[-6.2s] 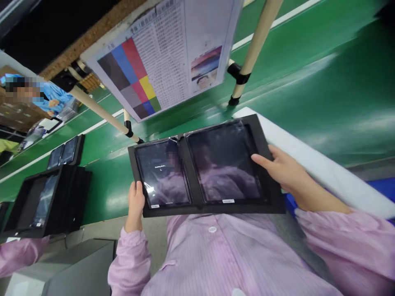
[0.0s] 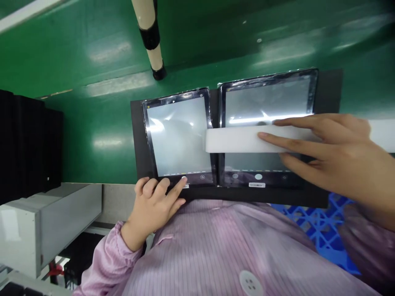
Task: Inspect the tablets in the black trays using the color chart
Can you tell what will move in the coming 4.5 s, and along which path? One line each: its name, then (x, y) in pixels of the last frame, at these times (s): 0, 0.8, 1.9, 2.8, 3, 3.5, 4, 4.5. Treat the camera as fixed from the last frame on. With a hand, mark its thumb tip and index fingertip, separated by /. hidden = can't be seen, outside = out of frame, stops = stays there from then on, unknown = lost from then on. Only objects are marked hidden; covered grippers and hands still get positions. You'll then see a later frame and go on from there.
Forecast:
black foam tray: (231, 140) (231, 140) (231, 140) (253, 161) (283, 181) hidden hidden hidden
black tablet: (180, 137) (180, 137) (180, 137) (186, 148) (183, 148) hidden hidden hidden
black tablet: (265, 128) (265, 128) (265, 128) (285, 144) (312, 155) hidden hidden hidden
long white foam strip: (302, 138) outside outside stops
left hand: (183, 198)/(184, 181) (267, 197)/(281, 183) (202, 196)/(204, 181) (155, 159)/(153, 149) (167, 180)/(155, 151) unknown
right hand: (279, 147)/(260, 138) outside (336, 154)/outside (328, 163)/(354, 123) (329, 173)/(338, 123) unknown

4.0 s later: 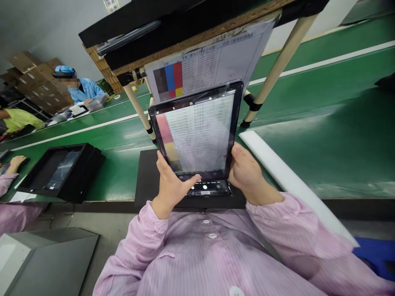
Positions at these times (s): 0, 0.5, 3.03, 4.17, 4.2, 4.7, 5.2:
black tablet: (196, 134) (189, 139) (150, 176) stops
black tablet: (208, 188) (208, 188) (200, 133) (194, 129) (195, 130) (196, 130) (194, 134)
left hand: (198, 175)/(157, 151) (158, 164)/(153, 149) (193, 170)/(160, 146) (200, 174)/(156, 151) (200, 174)/(156, 151) (201, 179)/(157, 155) (186, 180)/(157, 155)

